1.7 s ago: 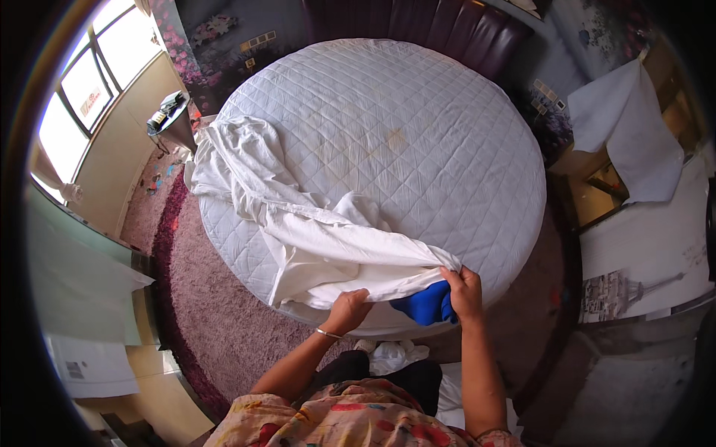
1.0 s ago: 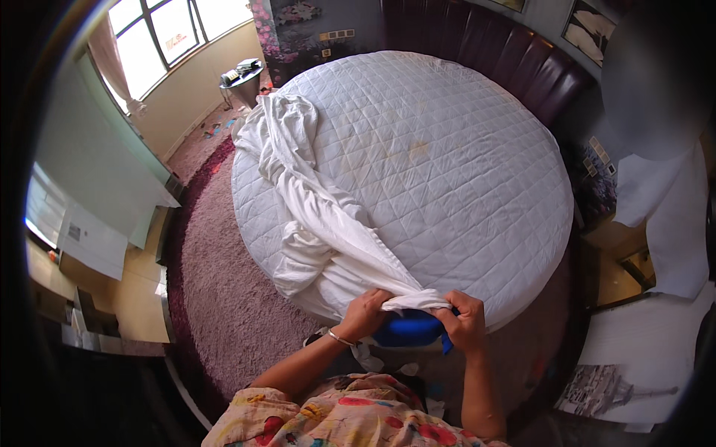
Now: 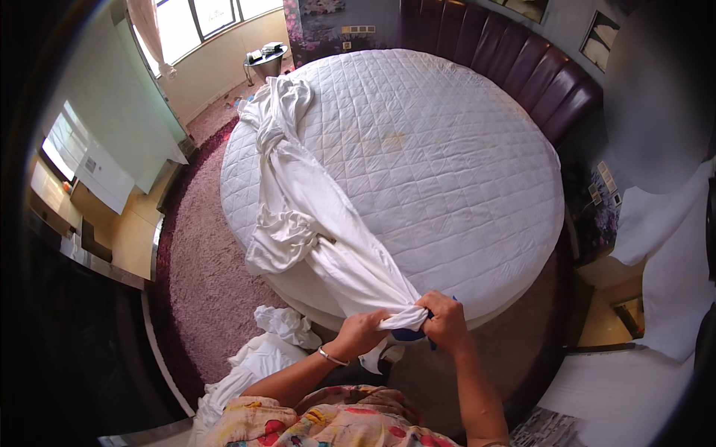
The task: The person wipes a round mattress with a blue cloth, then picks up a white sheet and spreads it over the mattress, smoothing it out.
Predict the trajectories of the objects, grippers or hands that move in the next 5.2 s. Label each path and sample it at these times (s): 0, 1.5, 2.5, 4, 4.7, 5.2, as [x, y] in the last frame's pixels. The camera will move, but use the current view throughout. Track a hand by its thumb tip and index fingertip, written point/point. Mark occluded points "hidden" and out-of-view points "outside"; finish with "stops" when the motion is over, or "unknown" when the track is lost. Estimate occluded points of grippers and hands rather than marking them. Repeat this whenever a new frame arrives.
white sheet: [311, 218] [380, 252] [430, 264] [469, 282] [540, 234] [555, 233]
blue cloth: [412, 331] [503, 323] [559, 283] [538, 308] [591, 282] [601, 267]
left hand: [390, 329]/[385, 322] [471, 347]/[469, 346] [518, 339]/[514, 338] [528, 347]/[520, 343] [593, 277]/[594, 270] [567, 276]/[568, 265]
right hand: [417, 311]/[420, 306] [502, 321]/[495, 308] [538, 330]/[527, 318] [532, 306]/[531, 306] [580, 270]/[576, 265] [605, 252]/[605, 253]

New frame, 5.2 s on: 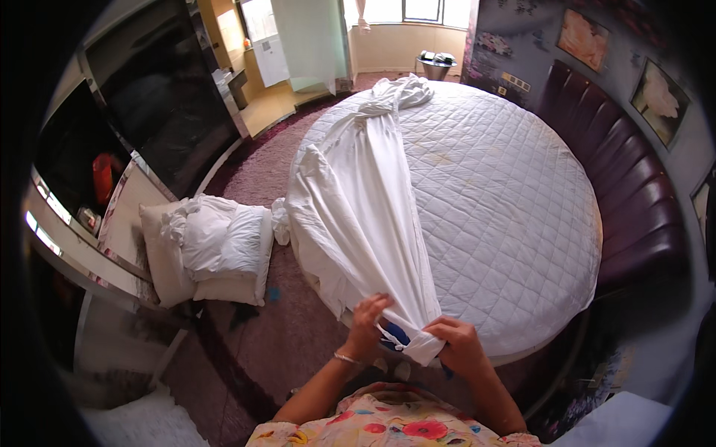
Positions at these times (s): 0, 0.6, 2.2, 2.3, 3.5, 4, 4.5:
white sheet: [360, 212] [352, 215] [416, 218] [420, 224] [430, 240] [438, 238] [417, 244]
blue cloth: [397, 334] [410, 338] [490, 356] [502, 356] [528, 359] [486, 377] [531, 364]
left hand: [385, 318]/[389, 302] [408, 323]/[411, 313] [425, 313]/[427, 308] [426, 314]/[427, 310] [449, 333]/[444, 332] [450, 342]/[454, 335] [432, 349]/[434, 339]
right hand: [433, 340]/[425, 335] [412, 323]/[414, 312] [507, 337]/[510, 334] [510, 336]/[513, 334] [485, 359]/[491, 334] [487, 364]/[492, 362] [481, 366]/[486, 343]

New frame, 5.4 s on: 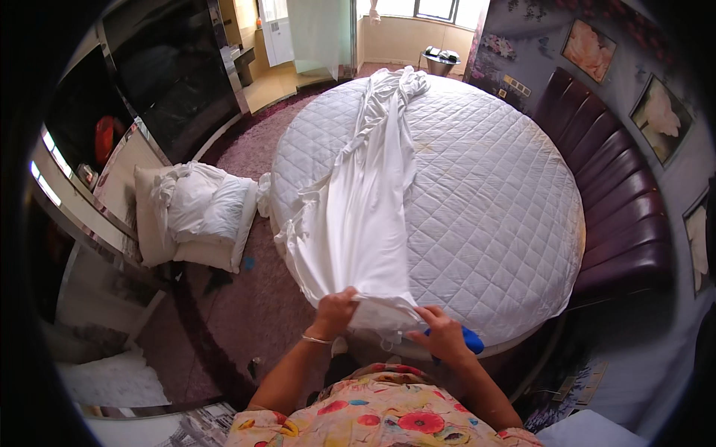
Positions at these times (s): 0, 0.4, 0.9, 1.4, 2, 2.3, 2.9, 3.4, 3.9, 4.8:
white sheet: [360, 212] [356, 212] [362, 213] [366, 216] [362, 216] [360, 203] [371, 207] [377, 206] [383, 207] [347, 202]
blue cloth: [467, 341] [396, 335] [412, 350] [405, 348] [410, 346] [452, 335] [436, 332] [487, 350] [424, 328] [443, 344]
left hand: [360, 301]/[355, 299] [388, 314]/[388, 306] [358, 296]/[357, 296] [411, 329]/[407, 323] [354, 296]/[357, 291] [394, 316]/[395, 309] [369, 316]/[376, 311] [379, 319]/[385, 306] [405, 327]/[406, 321] [338, 310]/[346, 295]
right hand: [412, 331]/[416, 312] [403, 318]/[404, 313] [433, 336]/[435, 328] [407, 331]/[405, 318] [428, 331]/[429, 315] [397, 330]/[402, 300] [427, 349]/[426, 342] [418, 344]/[429, 312] [411, 330]/[410, 315] [387, 339]/[399, 311]

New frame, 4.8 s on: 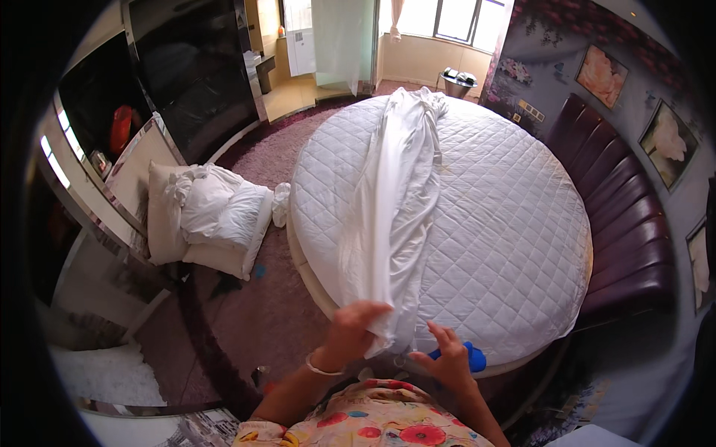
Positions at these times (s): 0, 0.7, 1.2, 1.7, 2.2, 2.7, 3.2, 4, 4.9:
white sheet: [389, 218] [395, 228] [390, 216] [398, 223] [397, 222] [416, 229] [442, 234] [487, 259] [475, 250]
blue cloth: [471, 358] [412, 366] [435, 363] [392, 365] [407, 357] [417, 372] [460, 377] [509, 389] [537, 357]
left hand: [374, 323]/[384, 308] [339, 313]/[345, 307] [382, 337]/[397, 324] [361, 324]/[367, 316] [395, 350]/[400, 343] [413, 328]/[410, 318] [427, 320]/[425, 313] [495, 383]/[493, 364] [516, 386]/[520, 381]
right hand: [416, 352]/[430, 325] [445, 348]/[439, 340] [397, 353]/[407, 337] [410, 351]/[411, 346] [396, 352]/[401, 331] [432, 359]/[429, 348] [437, 392]/[434, 385] [508, 367]/[505, 368] [503, 347]/[508, 346]

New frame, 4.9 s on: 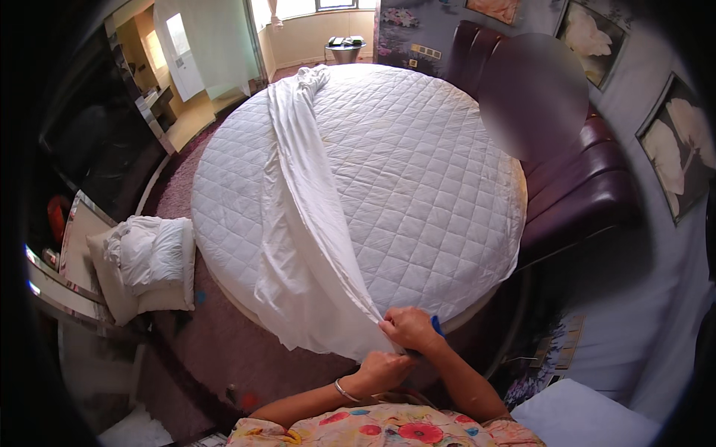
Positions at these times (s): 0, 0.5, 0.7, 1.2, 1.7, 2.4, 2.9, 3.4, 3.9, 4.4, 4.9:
white sheet: [308, 229] [341, 223] [390, 216] [421, 212] [416, 207] [410, 202] [460, 181] [442, 186] [435, 183] [442, 171] [440, 189]
blue cloth: [432, 330] [451, 317] [498, 297] [533, 297] [536, 299] [512, 242] [546, 243] [547, 236] [492, 163] [501, 136] [534, 174]
left hand: [410, 369]/[414, 362] [440, 340]/[446, 333] [471, 288]/[472, 283] [483, 245]/[475, 247] [514, 266]/[511, 256] [512, 266]/[507, 251] [503, 210]/[490, 212] [496, 190]/[494, 192] [507, 200]/[503, 201] [520, 181]/[515, 177] [543, 207]/[538, 204]
right hand: [376, 327]/[390, 322] [440, 282]/[441, 284] [500, 269]/[498, 273] [523, 287]/[524, 289] [528, 273]/[526, 272] [496, 232]/[494, 233] [536, 227]/[537, 228] [532, 210]/[530, 208] [483, 187]/[481, 188] [496, 152]/[495, 152] [522, 180]/[519, 179]

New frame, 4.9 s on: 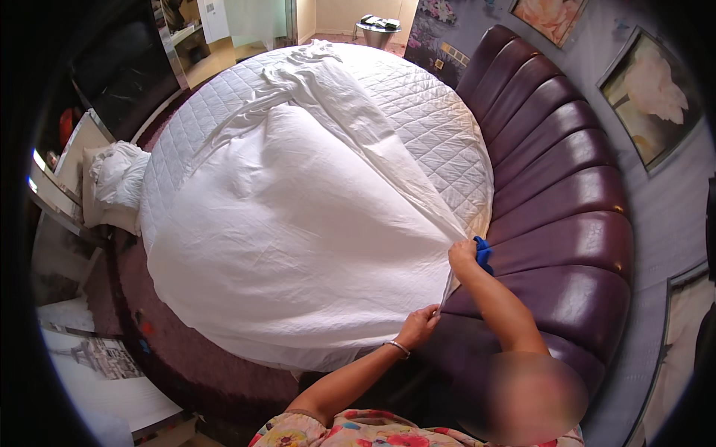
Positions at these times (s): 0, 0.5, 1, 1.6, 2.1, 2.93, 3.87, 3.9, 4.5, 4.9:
white sheet: [304, 223] [318, 224] [316, 230] [305, 232] [291, 233] [268, 233] [244, 222] [241, 224] [233, 230] [228, 222]
blue cloth: [481, 255] [502, 256] [499, 262] [421, 304] [409, 320] [348, 336] [273, 337] [266, 334] [246, 330] [208, 316]
left hand: [440, 315]/[442, 305] [467, 315]/[469, 302] [453, 328]/[450, 312] [369, 340]/[365, 327] [341, 352]/[342, 351] [258, 338]/[258, 338] [205, 316]/[207, 311] [205, 316]/[206, 313] [194, 315]/[196, 312] [171, 268]/[166, 258]
right hand: [456, 254]/[456, 251] [479, 262]/[479, 259] [479, 271]/[480, 271] [382, 326]/[381, 317] [370, 340]/[371, 341] [303, 340]/[303, 339] [231, 339]/[234, 326] [225, 336]/[228, 323] [217, 327]/[220, 328] [182, 303]/[183, 289]

